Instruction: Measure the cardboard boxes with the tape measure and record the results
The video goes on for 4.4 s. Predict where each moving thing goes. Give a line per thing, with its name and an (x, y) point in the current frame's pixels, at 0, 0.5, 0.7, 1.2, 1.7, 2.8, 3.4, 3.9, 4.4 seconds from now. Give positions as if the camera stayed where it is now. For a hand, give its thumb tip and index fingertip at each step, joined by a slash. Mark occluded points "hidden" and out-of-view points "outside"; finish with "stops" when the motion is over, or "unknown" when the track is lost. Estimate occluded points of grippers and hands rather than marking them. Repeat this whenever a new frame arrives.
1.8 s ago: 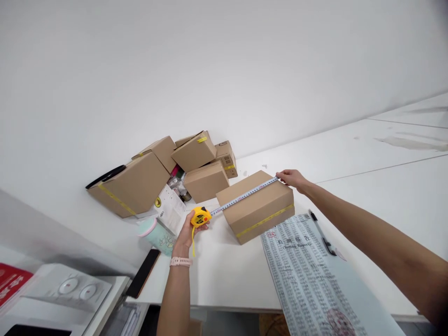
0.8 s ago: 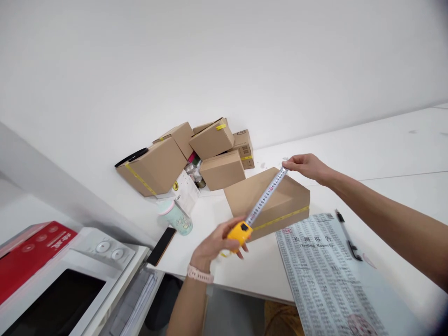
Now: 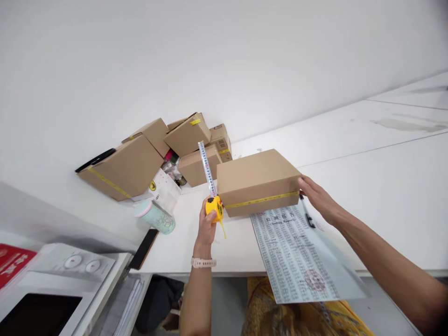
yellow tape measure: (214, 208) (243, 228) (267, 222) (274, 211) (277, 213) (215, 202) (279, 253) (290, 258) (252, 273)
cardboard box with yellow tape stripe: (258, 183) (264, 187) (264, 187) (264, 187) (264, 187) (261, 187) (261, 191) (261, 191) (266, 194)
left hand: (216, 211)/(214, 199) (250, 229)/(242, 212) (274, 220)/(269, 213) (277, 202)/(275, 204) (279, 201)/(278, 203) (219, 200)/(213, 189) (291, 264)/(276, 234) (303, 273)/(276, 237) (262, 287)/(242, 235)
right hand: (297, 179)/(287, 175) (305, 162)/(297, 155) (278, 152)/(270, 149) (255, 157)/(256, 165) (255, 161)/(255, 164) (279, 155)/(278, 162) (282, 164)/(261, 158) (281, 164)/(260, 164) (284, 160)/(279, 151)

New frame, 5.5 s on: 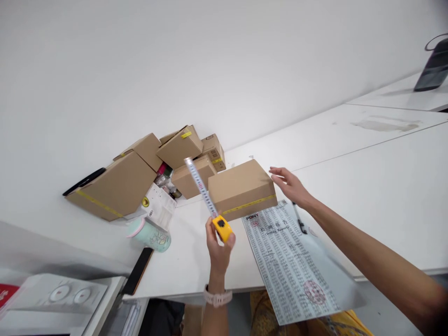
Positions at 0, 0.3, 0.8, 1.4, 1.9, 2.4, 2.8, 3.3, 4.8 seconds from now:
yellow tape measure: (223, 229) (280, 284) (287, 275) (227, 181) stops
black and clear pen: (298, 217) (298, 217) (298, 217) (303, 216) (319, 190) (309, 195) (307, 189) stops
left hand: (233, 231)/(217, 215) (293, 323)/(274, 255) (300, 307)/(271, 239) (232, 184)/(222, 171) (305, 236)/(292, 211) (301, 234)/(291, 211) stops
right hand: (272, 173)/(269, 171) (302, 154)/(284, 158) (295, 224)/(287, 223) (300, 206)/(294, 201) (300, 182)/(302, 188) (284, 192)/(287, 194) (285, 193)/(287, 196) (284, 196)/(288, 198) (285, 198)/(291, 202)

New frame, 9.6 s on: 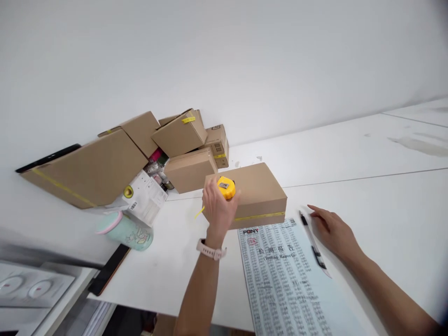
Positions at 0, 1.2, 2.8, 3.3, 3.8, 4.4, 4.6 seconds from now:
yellow tape measure: (225, 188) (178, 205) (194, 194) (193, 192) (194, 193) (247, 270) (251, 238)
left hand: (237, 191)/(220, 176) (174, 198)/(182, 198) (193, 186)/(197, 186) unknown
right hand: (317, 218)/(308, 206) (281, 175)/(288, 188) (265, 173)/(273, 184) (265, 174)/(273, 184) (265, 174)/(272, 184) (254, 154)/(254, 166) (254, 161)/(251, 165)

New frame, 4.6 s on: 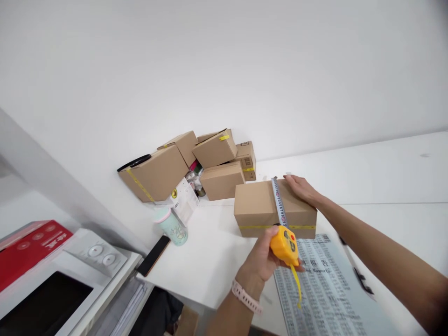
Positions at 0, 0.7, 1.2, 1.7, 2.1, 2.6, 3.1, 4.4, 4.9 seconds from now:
yellow tape measure: (285, 246) (292, 245) (232, 243) (229, 224) (285, 288) (326, 334) outside outside (256, 299)
cardboard box with yellow tape stripe: (274, 208) (274, 208) (274, 208) (286, 209) (286, 214) (288, 218) (287, 217) (286, 249) (285, 250)
left hand: (278, 226)/(291, 237) (286, 222)/(294, 231) (237, 235)/(231, 229) (228, 219)/(229, 211) (288, 285)/(279, 255) outside/(321, 303) outside/(325, 306) outside unknown
right hand: (288, 174)/(283, 178) (272, 181)/(270, 181) (319, 191)/(306, 194) (310, 186)/(310, 172) (310, 194)/(299, 182) (306, 198)/(296, 187) (305, 196)/(287, 186) (332, 283)/(319, 260) unknown

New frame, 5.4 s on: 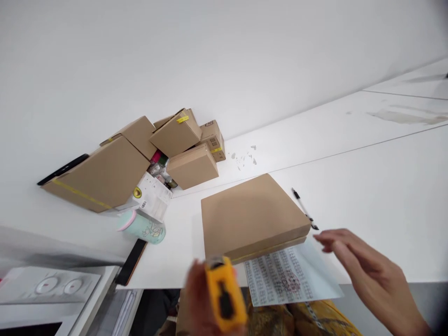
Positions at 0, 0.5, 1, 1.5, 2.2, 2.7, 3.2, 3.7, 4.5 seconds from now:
yellow tape measure: (210, 241) (193, 220) (207, 184) (223, 169) (234, 172) stops
cardboard box with yellow tape stripe: (253, 218) (250, 201) (252, 174) stops
black and clear pen: (305, 209) (305, 209) (305, 209) (305, 209) (297, 182) (304, 186) (299, 191) (285, 186) (266, 181)
right hand: (328, 246)/(311, 235) (293, 185)/(276, 171) (285, 161)/(274, 153) (296, 169)/(297, 170) (303, 196)/(301, 189) (316, 201)/(310, 201) (318, 201)/(314, 206) unknown

